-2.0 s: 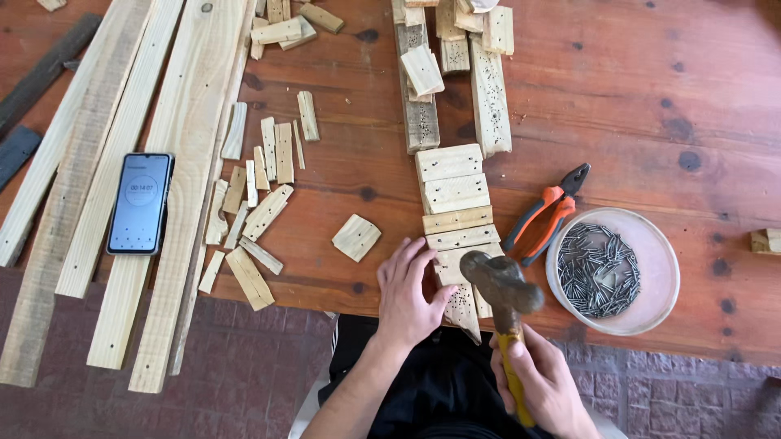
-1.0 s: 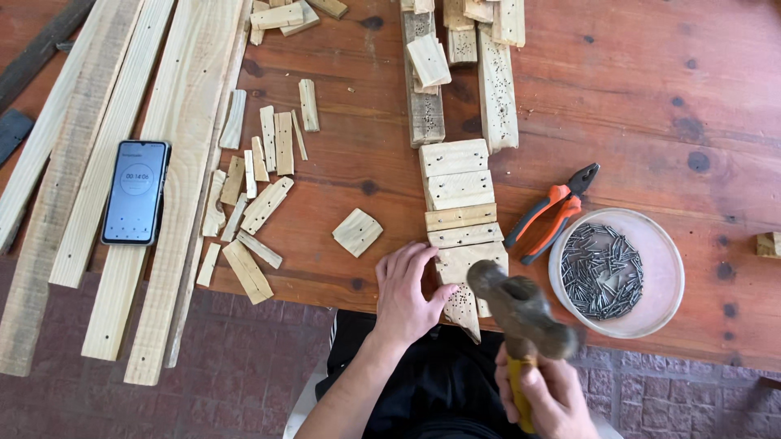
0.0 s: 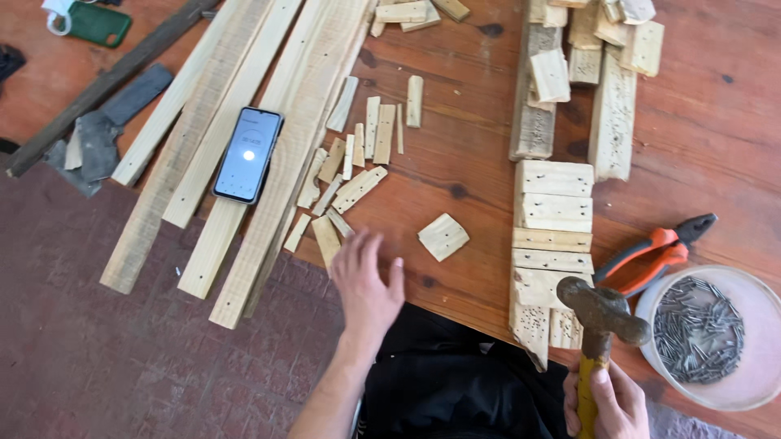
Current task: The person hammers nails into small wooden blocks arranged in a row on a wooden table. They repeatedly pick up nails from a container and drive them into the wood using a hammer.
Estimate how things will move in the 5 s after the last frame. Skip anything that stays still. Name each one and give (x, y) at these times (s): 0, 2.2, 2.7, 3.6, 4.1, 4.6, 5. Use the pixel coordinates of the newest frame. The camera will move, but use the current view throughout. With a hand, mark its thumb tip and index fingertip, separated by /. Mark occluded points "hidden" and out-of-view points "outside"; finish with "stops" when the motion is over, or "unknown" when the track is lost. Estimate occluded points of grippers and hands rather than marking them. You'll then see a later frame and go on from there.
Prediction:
hammer with yellow handle: (596, 348) hidden (512, 105) (575, 157) (622, 256) (628, 327) (622, 333)
narrow wooden slat: (402, 12) (402, 12) (409, 14) (500, 187) (561, 298) (559, 311) (555, 311)
left hand: (398, 260)/(379, 236) (434, 81)/(431, 69) (407, 14)/outside (496, 186)/(491, 173) (557, 296)/(547, 291) (545, 316)/(551, 304) (546, 319)/(549, 308)

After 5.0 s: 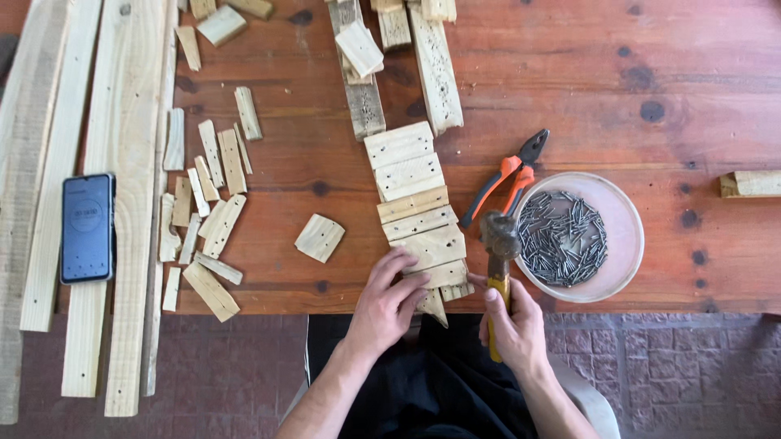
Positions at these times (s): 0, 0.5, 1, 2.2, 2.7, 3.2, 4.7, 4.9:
hammer with yellow handle: (498, 274) (510, 281) (502, 261) (591, 294) (587, 288) (592, 286) (524, 289) (515, 290)
narrow wooden slat: (439, 276) (448, 276) (441, 252) (453, 248) stops
small steel nail: hidden hidden hidden hidden hidden (557, 248) (460, 243) (460, 245)
left hand: (427, 289)/(427, 277) (438, 289)/(437, 278) (429, 264)/(431, 253) (548, 265)/(532, 266) (532, 259)/(538, 261) (554, 258)/(562, 245) (460, 243)/(460, 246) (456, 244)/(459, 247)
right hand: (490, 286)/(477, 280) (500, 292)/(484, 286) (496, 274)/(482, 265) (591, 302)/(566, 300) (592, 295)/(562, 289) (594, 293)/(566, 289) (526, 303)/(509, 305) (517, 303)/(502, 309)

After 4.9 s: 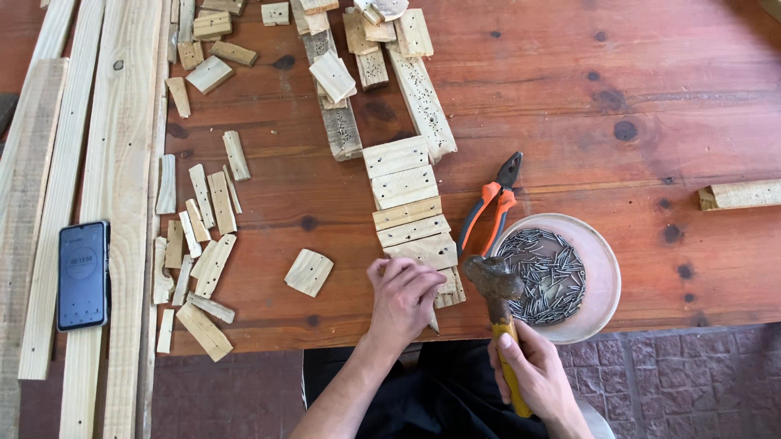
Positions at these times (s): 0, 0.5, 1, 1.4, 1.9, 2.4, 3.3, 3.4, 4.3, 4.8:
hammer with yellow handle: (500, 321) (477, 333) (492, 327) (499, 329) (482, 325) (506, 322) (543, 319) (552, 320) (586, 315) (626, 313)
left hand: (440, 277)/(442, 281) (437, 284)/(431, 270) (436, 297)/(431, 287) (437, 293)/(424, 284) (437, 294)/(425, 284) (437, 292)/(425, 285) (434, 293)/(443, 273) (432, 294)/(452, 276) (529, 288)/(540, 282) (558, 280)/(568, 263)
right hand: (502, 334)/(490, 340) (474, 343)/(477, 371) (492, 340)/(487, 359) (498, 334)/(477, 342) (489, 330)/(465, 342) (514, 327)/(485, 339) (548, 328)/(518, 334) (558, 328)/(526, 334) (589, 319)/(561, 321) (628, 319)/(595, 317)

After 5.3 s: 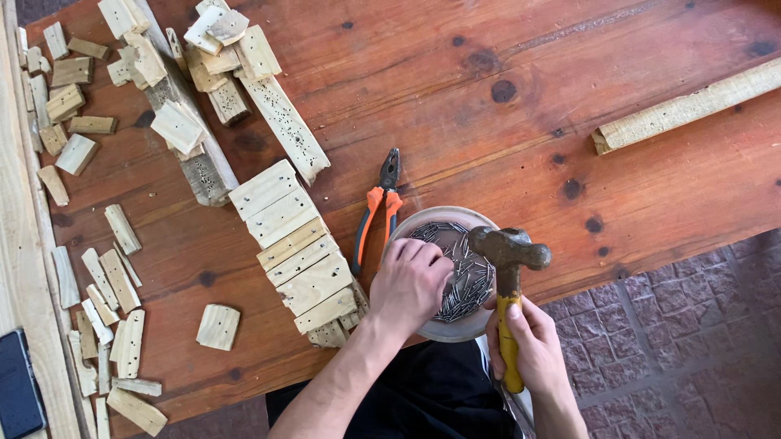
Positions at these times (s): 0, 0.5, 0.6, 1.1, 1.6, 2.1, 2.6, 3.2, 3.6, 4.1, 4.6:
hammer with yellow handle: (509, 298) (507, 308) (502, 316) (429, 329) (408, 339) (372, 350) (346, 366) (339, 367) (345, 364) (364, 362) (439, 368)
small steel nail: hidden (427, 300) (383, 308) (301, 309) (302, 319) (306, 319) (306, 320) hidden hidden hidden hidden
left hand: (446, 271)/(447, 272) (424, 301)/(423, 297) (380, 314)/(380, 307) (296, 333)/(299, 311) (306, 323)/(297, 315) (304, 322)/(301, 319) (308, 322)/(290, 301) (316, 338)/(293, 314) (319, 341)/(287, 311) (306, 340)/(293, 319) (311, 340)/(302, 318)
right hand: (509, 303)/(484, 308) (505, 317)/(484, 318) (500, 326)/(480, 327) (425, 345)/(415, 345) (403, 354)/(396, 353) (364, 367)/(363, 365) (337, 384)/(352, 399) (331, 382)/(344, 394) (346, 381)/(351, 394) (361, 379)/(378, 404) (434, 390)/(422, 380)

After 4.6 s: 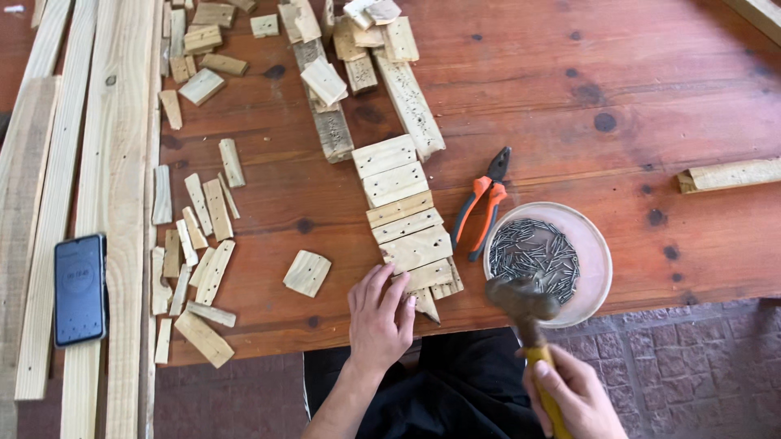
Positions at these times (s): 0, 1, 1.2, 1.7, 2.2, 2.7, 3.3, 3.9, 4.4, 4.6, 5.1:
hammer with yellow handle: (535, 346) (526, 245) stops
panel of nailed wooden slats: (403, 219) (403, 219) (403, 219) (403, 221) (375, 271) (301, 224) (271, 150) (260, 122) (256, 114) stops
narrow wooden slat: (426, 276) (426, 276) (426, 276) (416, 279) (399, 329) (322, 274) (281, 197) (271, 167) stops
long dark wooden beam with holes: (310, 54) (310, 54) (310, 54) (310, 54) (310, 54) (310, 54) (310, 54) (310, 54) (306, 50) (314, 67) (329, 128)
left hand: (412, 299)/(408, 275) (419, 301)/(411, 272) (416, 301)/(406, 270) (404, 289)/(379, 251) (383, 347)/(357, 311) (305, 292)/(281, 263) (260, 209)/(249, 188) (246, 176)/(241, 162) (329, 123)/(311, 117) (341, 157)/(321, 140) (364, 258)/(349, 227)
right hand: (534, 362)/(511, 356) (517, 272)/(535, 246) (512, 271)/(533, 252) (433, 269)/(454, 236) (416, 312)/(425, 274) (335, 266)/(347, 228) (301, 194)/(310, 161) (298, 176)/(296, 151) (330, 124)/(344, 124) (342, 147)/(353, 142) (381, 244)/(384, 233)

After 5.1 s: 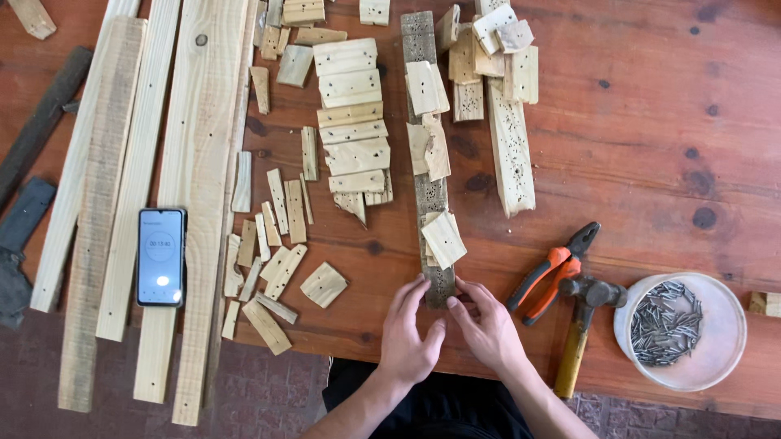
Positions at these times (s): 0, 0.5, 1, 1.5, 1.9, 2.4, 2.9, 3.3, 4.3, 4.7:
long dark wooden beam with holes: (428, 165) (432, 211) (434, 249) (434, 249) (434, 249) (434, 249) (434, 249) (434, 249) (434, 249) (432, 240)
stack of pale square wooden blocks: (443, 240) (443, 240) (443, 240) (475, 260) (476, 281) (477, 292) (464, 312) (464, 312) (471, 306) (475, 334)
bunch of broken wooden pieces: (430, 148) (430, 148) (430, 148) (430, 148) (424, 173) (414, 215) (390, 245) (381, 285) stops
pale wooden block with holes: (426, 88) (426, 88) (426, 88) (426, 88) (426, 88) (426, 88) (426, 88) (414, 229) (349, 259) (349, 259)
left hand: (440, 320)/(429, 279) (434, 354)/(433, 333) (423, 360)/(420, 330) (436, 297)/(426, 263) (466, 207)/(453, 165) (433, 263)/(430, 244) (393, 285)/(391, 262) (353, 299)/(349, 284) (382, 325)/(380, 306) (455, 383)/(439, 324)
right hand: (453, 299)/(454, 280) (452, 335)/(453, 324) (467, 339)/(466, 317) (468, 318)/(484, 293) (471, 320)/(488, 297) (469, 316)/(493, 289) (418, 214)/(458, 177) (391, 274)/(408, 252) (475, 324)/(480, 292) (481, 342)/(485, 322)

